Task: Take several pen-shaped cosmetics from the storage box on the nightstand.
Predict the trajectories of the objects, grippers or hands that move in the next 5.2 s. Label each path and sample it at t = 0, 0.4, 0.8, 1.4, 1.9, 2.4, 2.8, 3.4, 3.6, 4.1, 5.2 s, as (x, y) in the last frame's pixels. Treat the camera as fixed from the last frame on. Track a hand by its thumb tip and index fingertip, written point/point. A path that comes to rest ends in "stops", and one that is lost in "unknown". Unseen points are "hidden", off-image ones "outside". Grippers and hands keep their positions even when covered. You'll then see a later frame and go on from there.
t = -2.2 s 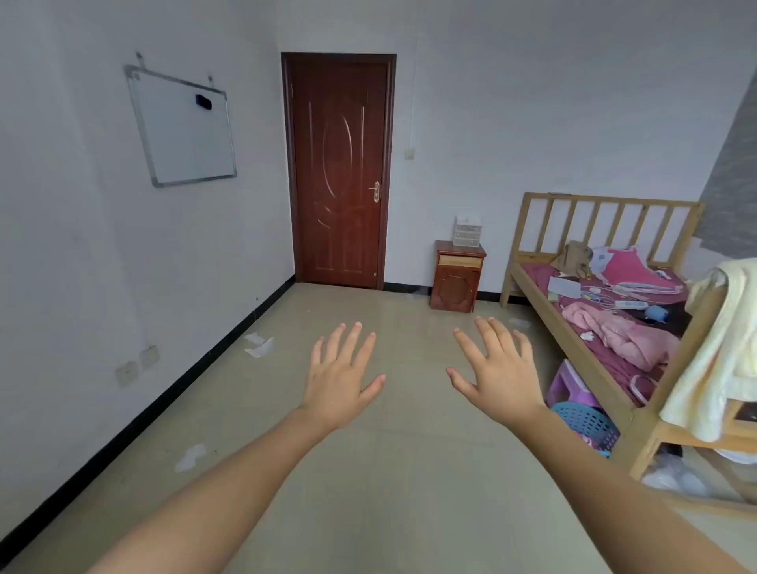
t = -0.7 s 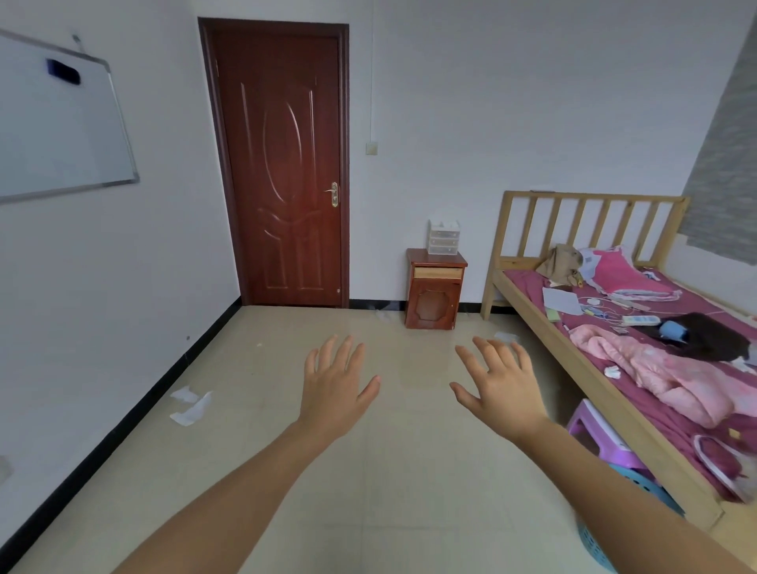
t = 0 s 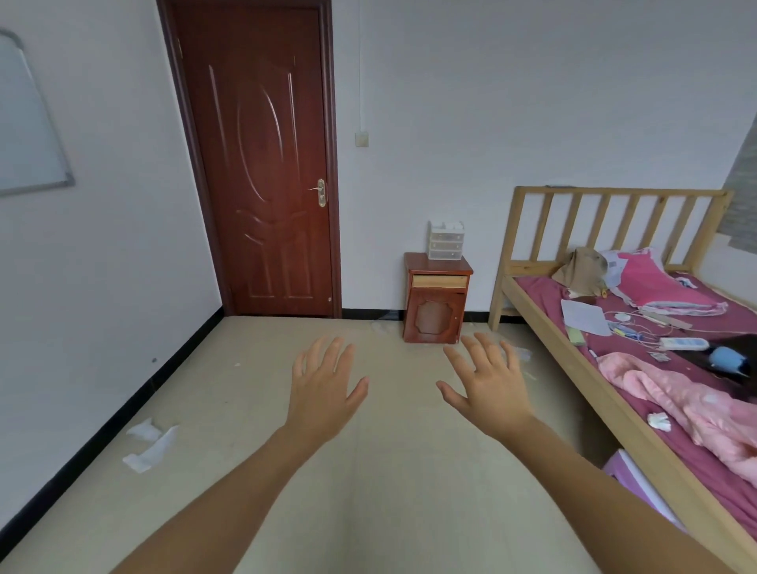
left hand: (361, 379)/(345, 363) (345, 320)/(333, 309) (352, 279)/(344, 269) (384, 252)/(379, 253) (392, 244)/(388, 245) (420, 238)/(415, 241) (439, 234)/(434, 238) (436, 225)/(429, 225) (439, 223)/(433, 223) (447, 227)/(442, 227) (434, 231)/(428, 234)
right hand: (441, 381)/(454, 362) (402, 318)/(412, 311) (394, 283)/(404, 278) (419, 255)/(423, 251) (425, 245)/(429, 243) (441, 232)/(447, 243) (459, 229)/(463, 234) (454, 226)/(456, 232) (456, 223)/(459, 231) (466, 229)/(468, 234) (458, 232)/(464, 232)

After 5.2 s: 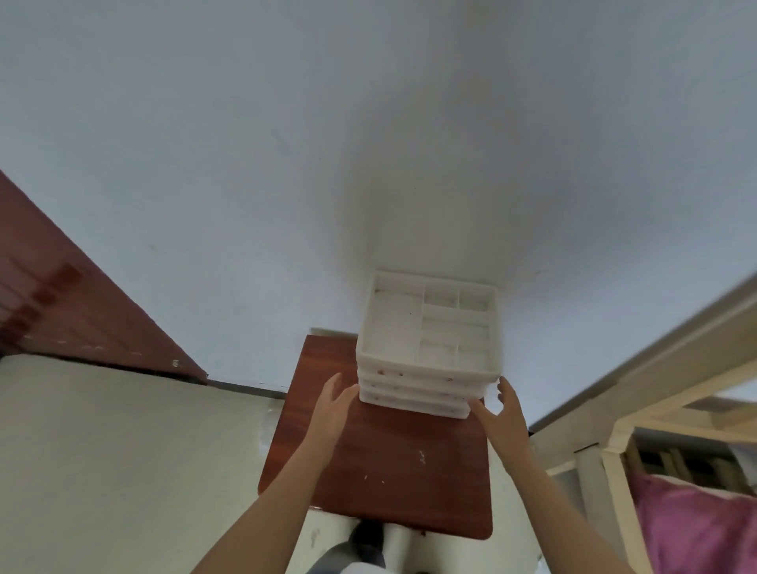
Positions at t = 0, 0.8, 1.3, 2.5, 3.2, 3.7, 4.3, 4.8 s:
clear plastic storage box drawer: (423, 378) (423, 378) (423, 396) (420, 420) stops
gold and brown cosmetic pens: hidden hidden hidden (435, 410) (424, 408) (431, 402) (436, 403) (520, 421)
left hand: (358, 385)/(341, 370) (383, 378)/(369, 349) (377, 408)/(353, 379) (364, 444)/(353, 413) (343, 433)/(343, 411) (345, 434)/(345, 411) (329, 421)/(328, 399) (411, 409)/(415, 402)
right hand: (467, 396)/(498, 372) (465, 394)/(488, 374) (470, 427)/(487, 402) (481, 460)/(504, 434) (439, 408)/(438, 392) (442, 414)/(446, 398) (444, 408)/(447, 405) (511, 429)/(505, 430)

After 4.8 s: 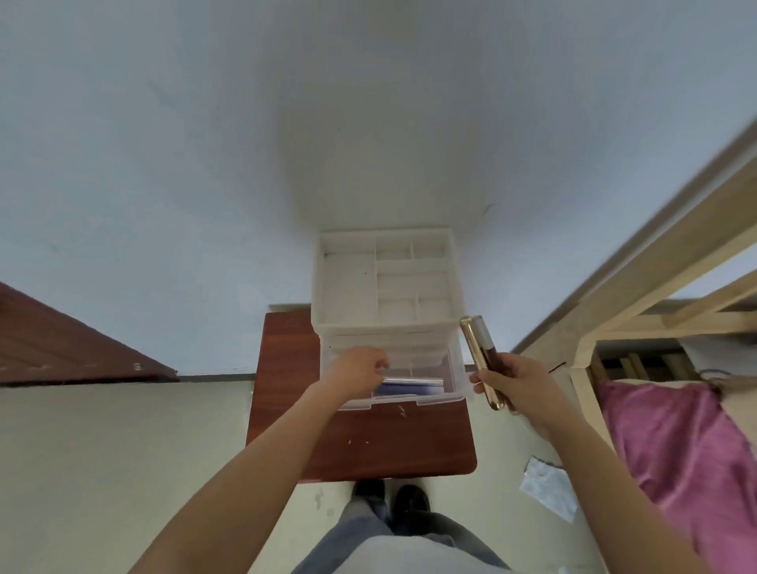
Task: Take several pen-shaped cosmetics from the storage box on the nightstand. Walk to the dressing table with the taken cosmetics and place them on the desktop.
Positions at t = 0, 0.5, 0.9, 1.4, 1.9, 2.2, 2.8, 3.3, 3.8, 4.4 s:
clear plastic storage box drawer: (393, 375) (393, 375) (393, 375) (393, 375) (392, 370) (390, 351) (389, 339) stops
gold and brown cosmetic pens: (486, 362) (499, 384) (487, 393) (476, 396) (475, 375) (463, 347) (456, 335) (436, 334) (376, 334) outside
silver and blue cosmetic pens: (408, 386) (406, 377) (390, 371) (292, 388) (303, 370) (314, 341) (320, 326) (329, 314) (269, 353) outside
left hand: (380, 370)/(384, 362) (385, 384)/(380, 378) (371, 373)/(367, 375) (290, 408)/(306, 415) (307, 386)/(322, 380) (316, 357)/(331, 349) (321, 342)/(333, 336) (327, 337)/(338, 325) (287, 380)/(299, 369) outside
right hand: (478, 372)/(472, 373) (488, 391)/(483, 388) (475, 397)/(466, 396) (468, 395)/(459, 394) (464, 375)/(458, 367) (451, 347)/(443, 344) (444, 337)/(436, 339) (427, 337)/(420, 336) (376, 345)/(365, 346) outside

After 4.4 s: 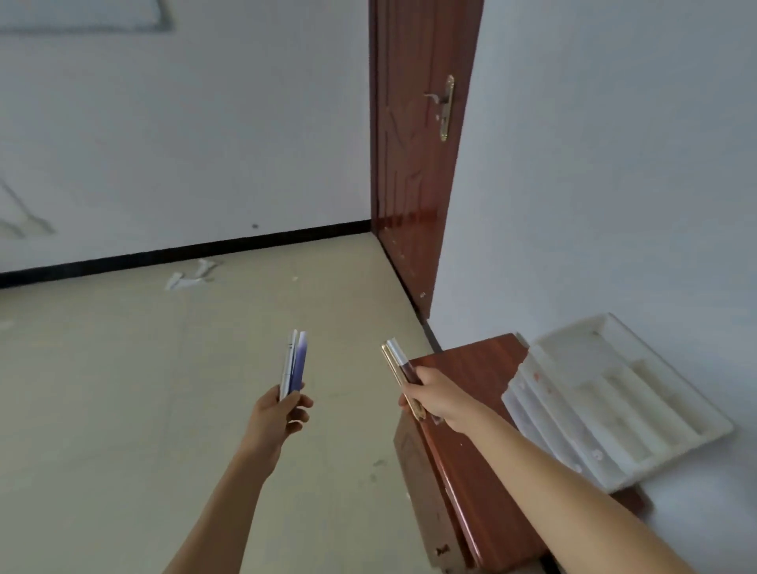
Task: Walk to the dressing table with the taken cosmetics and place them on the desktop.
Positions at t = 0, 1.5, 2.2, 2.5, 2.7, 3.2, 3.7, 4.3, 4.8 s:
gold and brown cosmetic pens: (407, 379) (264, 234) (212, 196) (211, 175) (192, 170) (114, 163) (56, 152) outside outside
silver and blue cosmetic pens: (293, 368) (177, 261) (149, 227) (159, 197) (146, 189) (68, 183) (5, 166) outside outside
left hand: (296, 395)/(307, 388) (195, 276)/(199, 265) (164, 237)/(167, 230) (172, 204)/(177, 200) (161, 197)/(165, 192) (85, 191)/(89, 185) (25, 175)/(27, 170) outside outside
right hand: (407, 386)/(399, 385) (263, 240)/(262, 240) (211, 199)/(210, 201) (210, 176)/(207, 181) (192, 172)/(187, 176) (114, 165)/(111, 169) (56, 153)/(53, 159) outside outside

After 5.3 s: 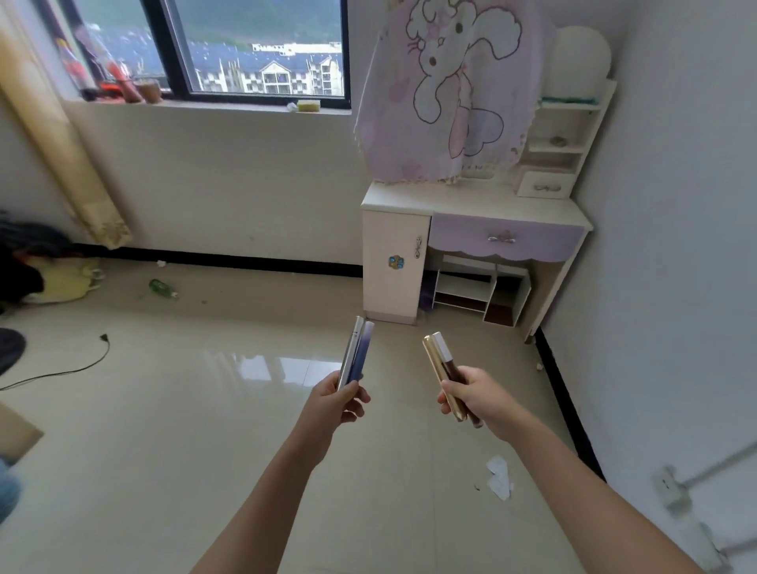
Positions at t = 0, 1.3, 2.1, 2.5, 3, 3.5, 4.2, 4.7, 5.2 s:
gold and brown cosmetic pens: (450, 378) (422, 188) (405, 177) (426, 189) (426, 188) (417, 187) (407, 192) (391, 188) (391, 190)
silver and blue cosmetic pens: (355, 356) (375, 179) (367, 174) (374, 184) (381, 186) (381, 186) (395, 189) (385, 193) (385, 191)
left hand: (356, 385)/(367, 381) (377, 189)/(381, 187) (367, 180)/(369, 178) (374, 189)/(376, 187) (382, 190)/(384, 189) (380, 191)/(380, 188) (382, 190)/(382, 184) (383, 192)/(382, 195) (382, 192)/(381, 190)
right hand: (441, 383)/(435, 379) (418, 189)/(416, 192) (402, 179)/(400, 180) (424, 193)/(422, 192) (424, 192)/(423, 190) (415, 191)/(414, 188) (404, 194)/(404, 198) (391, 193)/(389, 191) (392, 194)/(391, 191)

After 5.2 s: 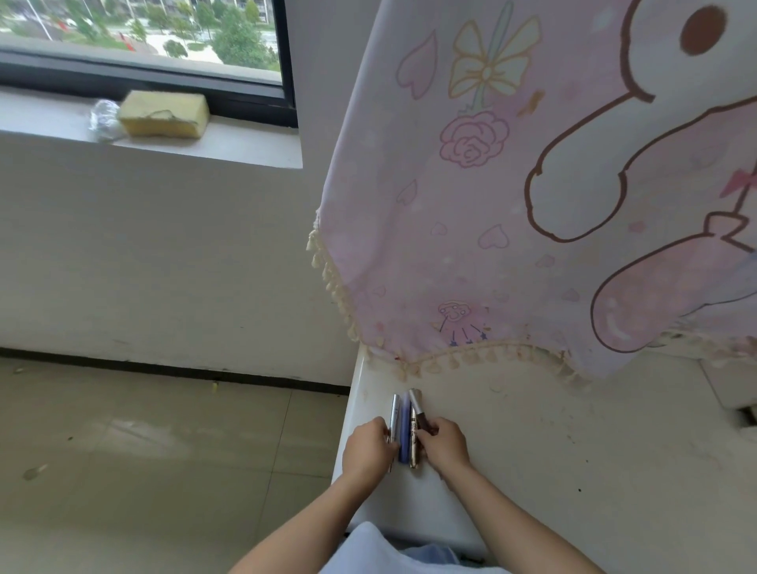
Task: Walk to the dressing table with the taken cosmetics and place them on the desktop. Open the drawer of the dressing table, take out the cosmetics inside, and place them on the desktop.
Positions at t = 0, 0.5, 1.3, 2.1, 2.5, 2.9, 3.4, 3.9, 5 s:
left hand: (391, 438)/(387, 437) (393, 437)/(390, 432) (387, 455)/(379, 454) (411, 487)/(405, 451) outside outside outside outside outside
right hand: (419, 435)/(417, 439) (425, 434)/(427, 424) (429, 458)/(439, 447) outside outside outside outside outside outside

